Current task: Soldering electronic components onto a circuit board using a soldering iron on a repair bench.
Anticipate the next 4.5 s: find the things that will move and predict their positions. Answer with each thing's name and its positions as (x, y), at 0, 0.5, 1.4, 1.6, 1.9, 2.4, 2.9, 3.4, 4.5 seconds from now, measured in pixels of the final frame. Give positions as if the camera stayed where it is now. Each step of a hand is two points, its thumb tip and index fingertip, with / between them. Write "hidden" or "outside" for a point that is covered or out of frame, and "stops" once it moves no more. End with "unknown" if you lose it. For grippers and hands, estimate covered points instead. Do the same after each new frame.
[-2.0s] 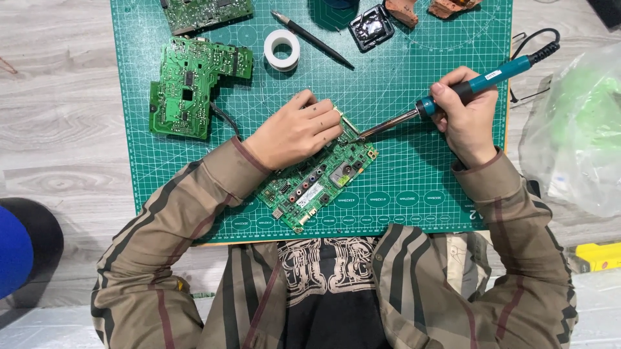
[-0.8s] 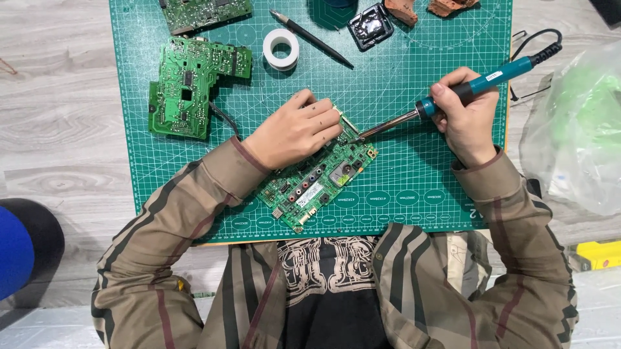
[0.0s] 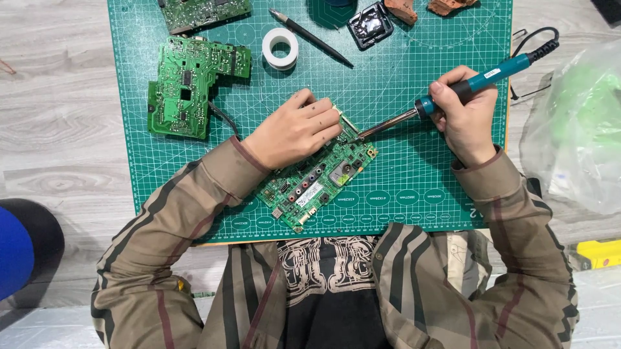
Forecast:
teal soldering iron: (455, 93) (451, 89) (440, 80) stops
left hand: (346, 126)/(333, 129) (335, 119)/(334, 128) stops
right hand: (433, 81)/(434, 91) (429, 78)/(435, 88) (422, 75)/(425, 82) stops

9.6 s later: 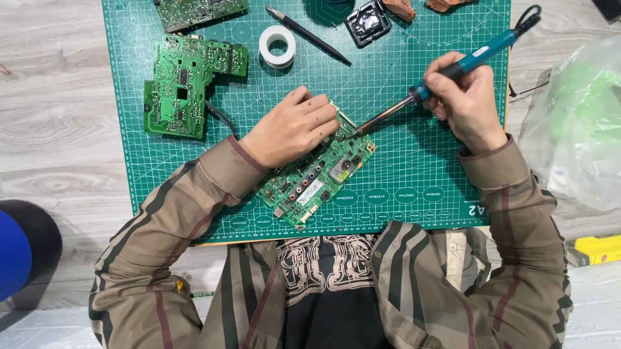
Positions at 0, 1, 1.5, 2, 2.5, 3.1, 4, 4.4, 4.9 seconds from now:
teal soldering iron: (443, 78) (503, 57) (501, 58) (494, 64) (477, 75) (457, 91) (456, 94) (466, 87) (481, 78)
left hand: (332, 116)/(330, 124) (317, 21)/(341, 18) (334, 21)/(337, 25) (314, 103)/(335, 112) (324, 104)/(330, 113) (324, 110)/(330, 114) (313, 103)/(325, 109) (323, 83)/(331, 84) (318, 36)/(337, 29)
right hand: (427, 73)/(429, 78) (519, 39)/(510, 55) (519, 43)/(512, 54) (506, 48)/(506, 60) (476, 59)/(477, 67) (442, 79)/(446, 84) (438, 85)/(442, 87) (454, 75)/(457, 80) (480, 62)/(479, 68)

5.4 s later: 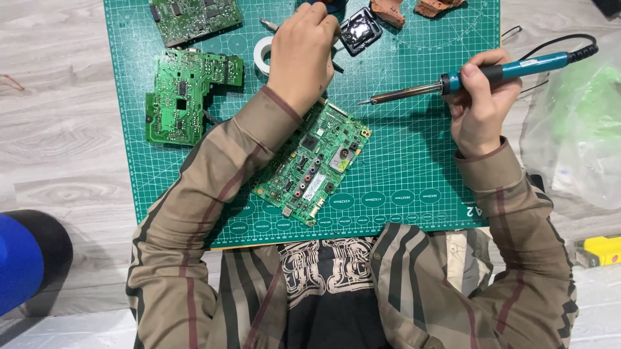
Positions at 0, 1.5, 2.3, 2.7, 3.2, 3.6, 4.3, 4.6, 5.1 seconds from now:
teal soldering iron: (471, 80) (470, 83) (448, 90) (443, 91) (441, 91) (442, 91) (441, 91) (442, 93) (450, 89)
left hand: (315, 38)/(327, 38) (319, 115)/(321, 109) (314, 121)/(323, 123) (316, 121)/(323, 124) (315, 122)/(324, 124) (315, 122)/(323, 124) (316, 119)/(320, 122) (314, 115)/(320, 122) (313, 112)/(323, 118)
right hand: (469, 63)/(469, 69) (471, 69)/(469, 77) (437, 77)/(440, 84) (433, 80)/(436, 83) (429, 81)/(433, 85) (431, 81)/(434, 84) (430, 83)/(433, 86) (429, 84)/(433, 87) (441, 78)/(444, 83)

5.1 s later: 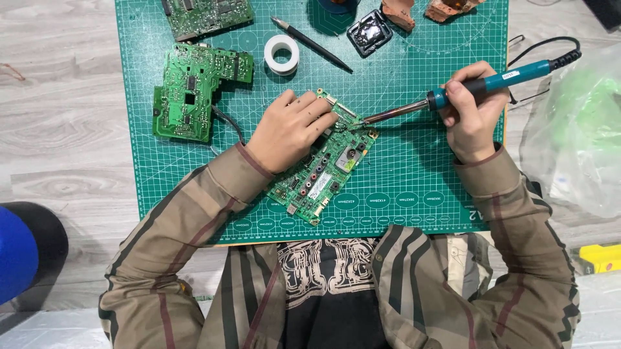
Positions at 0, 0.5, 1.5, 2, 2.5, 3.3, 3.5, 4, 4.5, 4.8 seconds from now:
thin metal tweezers: (342, 124) (322, 117) (284, 103) (289, 99) hidden hidden hidden hidden hidden hidden

